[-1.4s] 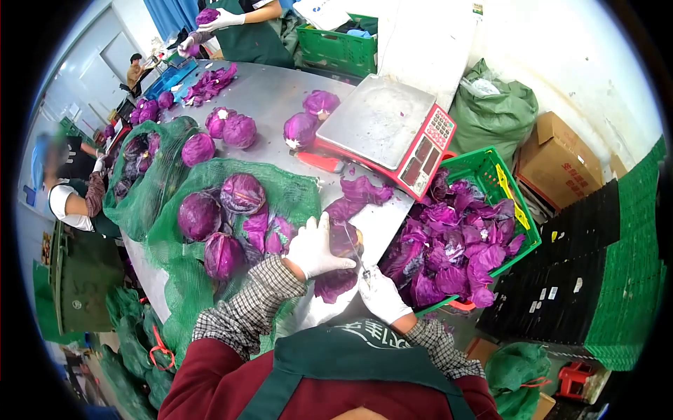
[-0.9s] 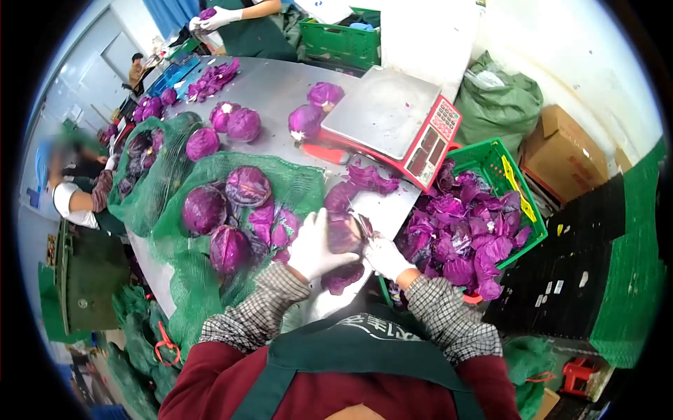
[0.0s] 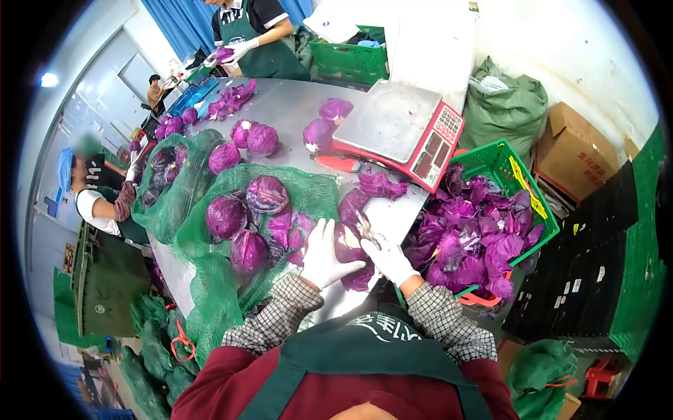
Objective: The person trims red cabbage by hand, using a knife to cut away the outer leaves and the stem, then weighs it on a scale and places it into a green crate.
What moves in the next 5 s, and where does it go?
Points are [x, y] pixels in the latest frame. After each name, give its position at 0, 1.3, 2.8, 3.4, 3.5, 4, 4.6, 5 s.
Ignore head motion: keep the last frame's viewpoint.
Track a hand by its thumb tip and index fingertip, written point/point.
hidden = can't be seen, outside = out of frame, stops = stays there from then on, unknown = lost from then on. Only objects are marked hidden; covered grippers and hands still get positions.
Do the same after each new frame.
red cabbage head: [346, 246] [337, 249] [346, 254] [347, 250] [346, 249] [345, 248] [312, 272] [341, 252]
left hand: [359, 266]/[330, 219] [325, 277]/[322, 238] [356, 276]/[333, 228] [352, 271]/[333, 226] [352, 269]/[331, 226] [354, 268]/[331, 228] [316, 273]/[292, 246] [328, 243]/[331, 233]
right hand: [364, 262]/[361, 238] [399, 238]/[398, 229] [367, 234]/[363, 227] [382, 255]/[376, 239] [367, 255]/[363, 242] [362, 246]/[361, 236] [387, 248]/[382, 244] [406, 246]/[411, 230]

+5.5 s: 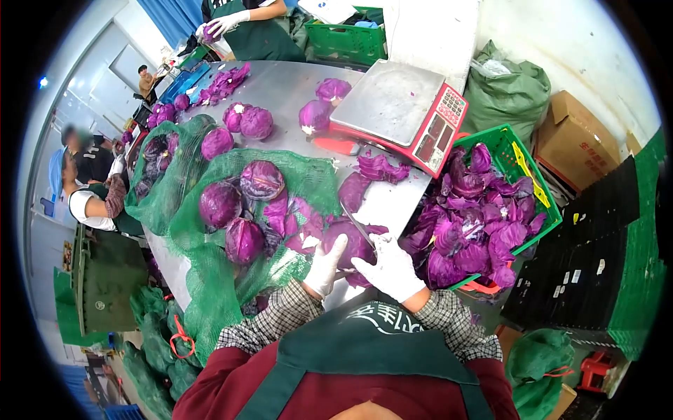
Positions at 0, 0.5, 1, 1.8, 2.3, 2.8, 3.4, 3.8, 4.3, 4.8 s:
red cabbage head: [346, 245] [350, 248] [350, 248] [317, 247] [354, 252] [358, 254] [333, 235] [347, 241] [358, 240] [346, 251]
small curved knife: [361, 231] [404, 208] [414, 209] [429, 211] [361, 223] [370, 215] [367, 221] [365, 225] [364, 223] [399, 200]
left hand: [341, 235]/[337, 233] [348, 245]/[340, 232] [342, 246]/[337, 225] [316, 254]/[303, 227] [364, 276]/[344, 228] [367, 278]/[348, 227] [310, 226]/[326, 224] [357, 264]/[323, 222] [372, 260]/[341, 214] [357, 275]/[324, 234]
right hand: [357, 259]/[373, 237] [408, 234]/[410, 231] [369, 248]/[370, 224] [422, 228]/[428, 221] [366, 244]/[370, 229] [383, 235]/[385, 229] [426, 235]/[435, 219] [363, 249]/[365, 222] [372, 247]/[368, 232] [402, 229]/[400, 229]

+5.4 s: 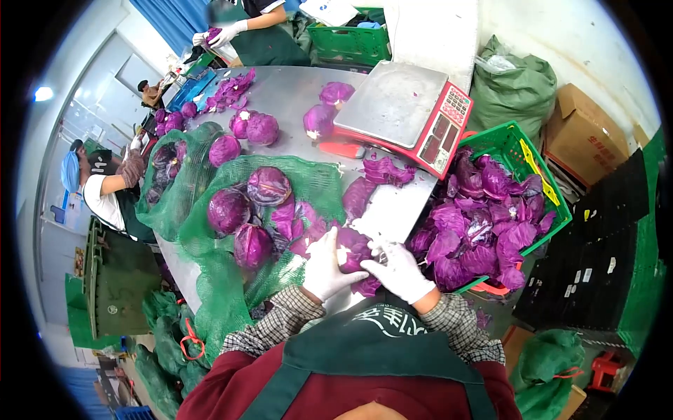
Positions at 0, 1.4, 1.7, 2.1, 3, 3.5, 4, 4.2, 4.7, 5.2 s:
red cabbage head: [349, 251] [388, 101] [388, 101] [388, 101] [359, 231] [360, 244] [362, 239] [364, 255] [339, 266] [332, 250]
small curved knife: hidden [417, 238] [446, 233] [422, 252] [380, 223] [371, 234] [375, 222] [385, 205] [395, 202] hidden
left hand: [363, 275]/[333, 228] [369, 75]/[366, 80] [350, 66]/[343, 70] [376, 78]/[357, 67] [374, 254]/[342, 209] [374, 267]/[346, 222] [380, 261]/[352, 220] [375, 275]/[350, 232] [331, 272]/[334, 257] [315, 234]/[338, 227]
right hand: [369, 262]/[375, 246] [413, 245]/[412, 236] [430, 255]/[429, 245] [411, 282]/[410, 266] [383, 251]/[383, 233] [379, 256]/[381, 235] [380, 241]/[380, 224] [394, 227]/[393, 227] [399, 232]/[398, 236] [432, 232]/[442, 205]

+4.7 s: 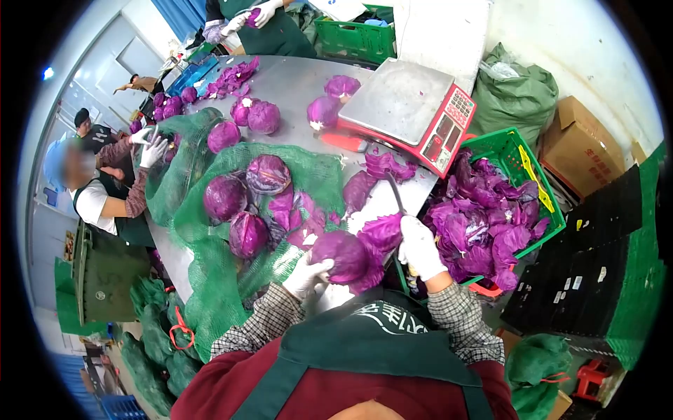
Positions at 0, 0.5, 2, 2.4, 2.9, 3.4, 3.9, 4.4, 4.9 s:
red cabbage head: [339, 257] [335, 241] [342, 203] [286, 83] [309, 82] [288, 83] stops
small curved knife: [397, 196] hidden [442, 153] [462, 176] [433, 184] [391, 208] [388, 225] [377, 230] [390, 179]
left hand: [330, 264]/[332, 249] [315, 225]/[339, 218] [330, 189]/[363, 185] [294, 82]/[272, 87] [313, 75]/[302, 82] [323, 158]/[308, 143] [232, 198]/[200, 192] [234, 202]/[197, 186] [295, 99]/[269, 86]
right hand: [400, 227]/[398, 230] [435, 227]/[446, 202] [421, 182]/[420, 177] [447, 196]/[450, 187] [424, 202]/[423, 196] [379, 235]/[377, 223] [382, 268]/[375, 259] [375, 266]/[368, 260] [389, 208]/[390, 200]

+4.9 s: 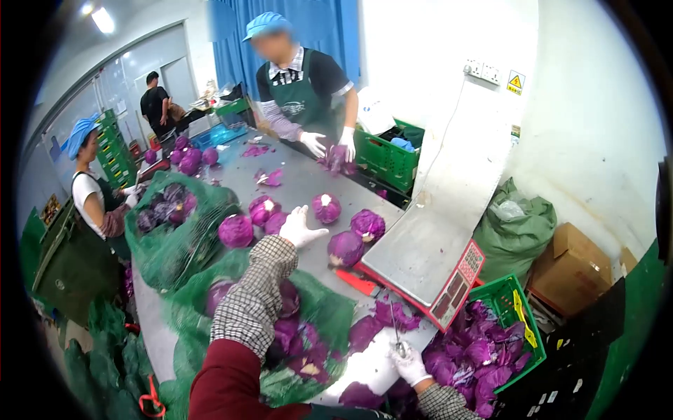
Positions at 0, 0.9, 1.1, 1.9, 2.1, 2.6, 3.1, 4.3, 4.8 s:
red cabbage head: [326, 208] [394, 204] [391, 207] stops
red cabbage head: [244, 346] [244, 346] [244, 346] [244, 346] [244, 346] [274, 360] [350, 379] [362, 385] [367, 391]
small curved knife: [395, 328] [406, 329] [407, 330] [410, 326] [410, 321] [401, 342] [376, 387] [382, 379] [394, 359]
left hand: [325, 233]/[301, 205] [403, 204]/[381, 190] [400, 201]/[380, 185] [266, 283]/[248, 268] [234, 319]/[218, 312] [282, 371]/[260, 339] [356, 394]/[335, 355] [368, 407]/[352, 364] [369, 406]/[360, 369]
right hand: [390, 354]/[392, 346] [396, 348]/[397, 339] [396, 349]/[396, 341] [399, 350]/[400, 344] [398, 345]/[398, 342] [391, 360]/[391, 353] [382, 408]/[383, 400] [378, 394]/[382, 378] [394, 369]/[395, 358]

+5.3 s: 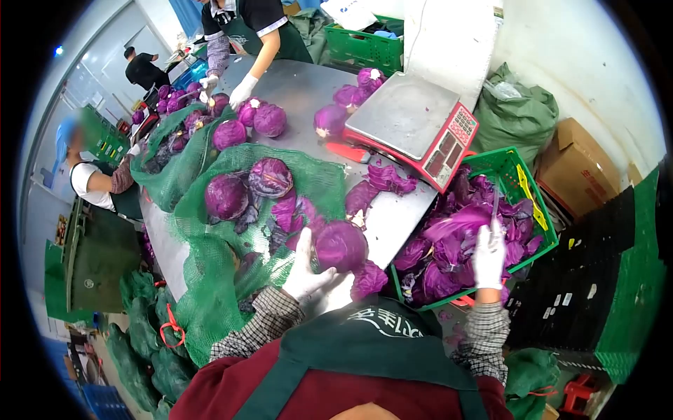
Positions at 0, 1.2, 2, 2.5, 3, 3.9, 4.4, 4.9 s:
red cabbage head: [341, 247] [375, 228] [386, 221] [359, 246] [352, 233] [336, 231] [341, 240] [354, 246]
small curved knife: [494, 210] [391, 217] [402, 205] [447, 215] [396, 218] [491, 207] [384, 221] [380, 218]
left hand: [334, 272]/[310, 230] [376, 260]/[374, 199] [392, 245]/[376, 194] [364, 266]/[343, 226] [357, 257]/[328, 209] [334, 236]/[333, 213] [314, 235]/[344, 220] [324, 236]/[353, 224]
right hand: [480, 228]/[491, 216] [392, 240]/[396, 227] [404, 225]/[405, 217] [444, 237]/[440, 233] [405, 235]/[405, 209] [468, 237]/[479, 224] [383, 253]/[387, 241] [378, 256]/[388, 225]

